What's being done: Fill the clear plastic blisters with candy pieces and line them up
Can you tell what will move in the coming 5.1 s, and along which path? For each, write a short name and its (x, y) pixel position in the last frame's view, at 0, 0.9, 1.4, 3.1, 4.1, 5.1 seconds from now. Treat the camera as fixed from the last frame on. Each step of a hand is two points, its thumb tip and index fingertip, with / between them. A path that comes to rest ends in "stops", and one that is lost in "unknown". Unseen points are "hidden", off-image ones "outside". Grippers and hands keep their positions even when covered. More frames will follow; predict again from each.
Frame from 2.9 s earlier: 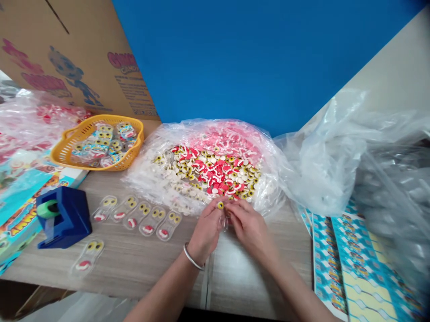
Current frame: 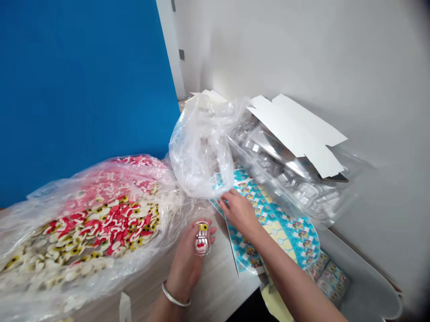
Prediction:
clear plastic candy blister: (202, 238) (209, 235) (201, 254) hidden outside outside
clear plastic candy blister: hidden hidden hidden hidden (130, 274) (117, 266)
left hand: (202, 222)/(205, 220) (202, 223)/(205, 216) (205, 244)/(204, 230) (132, 304)/(134, 290) (132, 266)/(139, 254) unknown
right hand: (222, 199)/(221, 200) (227, 215)/(223, 214) (203, 274)/(200, 264) (212, 247)/(209, 246) (149, 272)/(143, 277) (120, 257)/(112, 265)

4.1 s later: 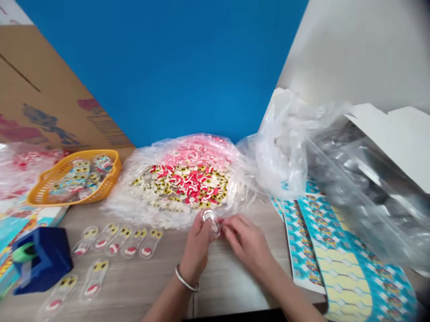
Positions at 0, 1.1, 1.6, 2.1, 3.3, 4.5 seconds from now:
clear plastic candy blister: (211, 223) (200, 213) (201, 217) (197, 216) (253, 227) (251, 232)
right hand: (227, 229)/(221, 230) (202, 207)/(197, 211) (206, 211)/(201, 206) (212, 194)/(208, 194) (266, 251)/(261, 235) (297, 205)/(295, 214)

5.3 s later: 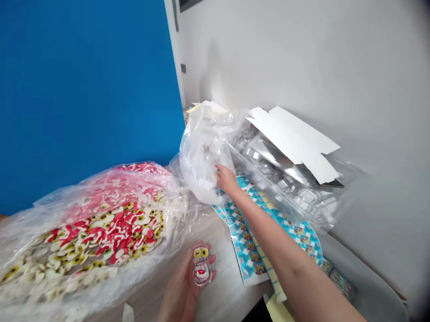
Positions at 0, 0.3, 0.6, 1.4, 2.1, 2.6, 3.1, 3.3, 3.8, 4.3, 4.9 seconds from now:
clear plastic candy blister: (201, 265) (201, 263) (208, 267) (184, 316) outside outside outside outside outside stops
clear plastic candy blister: hidden hidden hidden hidden hidden hidden hidden hidden (187, 279) (118, 283) (120, 280)
left hand: (194, 249)/(201, 245) (194, 248)/(201, 244) (196, 249)/(209, 249) (189, 317)/(194, 279) outside outside unknown
right hand: (216, 175)/(214, 171) (227, 176)/(223, 175) (239, 227)/(237, 224) (193, 293)/(188, 278) outside outside (203, 296)/(197, 292) (235, 242)/(237, 233) (189, 274)/(189, 286) (146, 226)/(146, 227) (141, 221)/(143, 220)

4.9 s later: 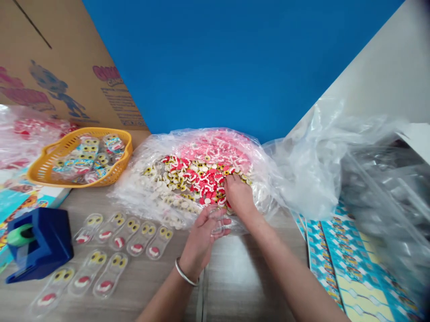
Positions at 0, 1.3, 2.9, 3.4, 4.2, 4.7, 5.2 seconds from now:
clear plastic candy blister: (216, 222) (220, 224) (228, 222) (239, 228) (257, 238) (265, 259) (217, 264)
left hand: (221, 215)/(219, 209) (222, 210)/(224, 210) (245, 220)/(247, 219) (274, 229)/(269, 223) (289, 237)/(288, 238) (297, 263)/(298, 263) (231, 286)/(222, 258)
right hand: (228, 183)/(227, 183) (227, 215)/(221, 214) (246, 242)/(242, 241) (326, 177)/(320, 173) (368, 210)/(357, 198) (281, 295)/(279, 264) (228, 275)/(225, 265)

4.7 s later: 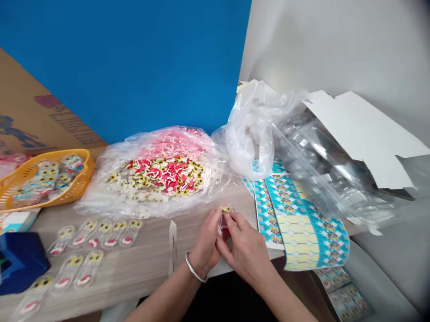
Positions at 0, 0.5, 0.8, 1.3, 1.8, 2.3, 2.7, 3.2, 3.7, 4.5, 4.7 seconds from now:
clear plastic candy blister: (225, 222) (191, 239) (135, 271) hidden hidden hidden hidden hidden (105, 272) stops
clear plastic candy blister: hidden hidden hidden hidden hidden hidden hidden (305, 199) (236, 214) (178, 203) (176, 201)
empty clear plastic blister: hidden hidden hidden hidden hidden hidden hidden hidden hidden (212, 184) (233, 202)
left hand: (224, 208)/(230, 210) (183, 241)/(180, 227) (118, 274)/(114, 264) unknown
right hand: (219, 235)/(218, 215) (182, 235)/(183, 231) (135, 260)/(133, 255) (157, 263)/(150, 261) (277, 204)/(274, 201) (270, 170)/(267, 167) (357, 182)/(356, 178) (325, 191)/(317, 185) (240, 211)/(237, 213) (204, 185)/(201, 187) (188, 179)/(187, 181)

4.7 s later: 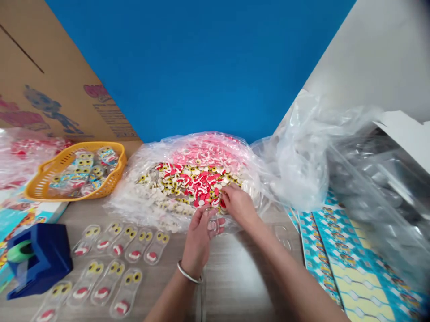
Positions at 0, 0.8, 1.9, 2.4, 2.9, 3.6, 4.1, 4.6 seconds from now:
clear plastic candy blister: (213, 222) (212, 222) (217, 228) (209, 225) (210, 226) (209, 224) (216, 234) (232, 247)
left hand: (212, 209)/(210, 207) (213, 209)/(213, 206) (220, 214)/(220, 213) (211, 216)/(212, 212) (211, 217)/(212, 213) (205, 213)/(208, 207) (218, 225)/(221, 219) (232, 237)/(230, 228)
right hand: (225, 195)/(222, 197) (223, 189)/(220, 189) (227, 220)/(223, 219) (216, 240)/(210, 227) (216, 231)/(210, 224) (228, 206)/(225, 208) (223, 238)/(218, 243) (277, 244)/(276, 241)

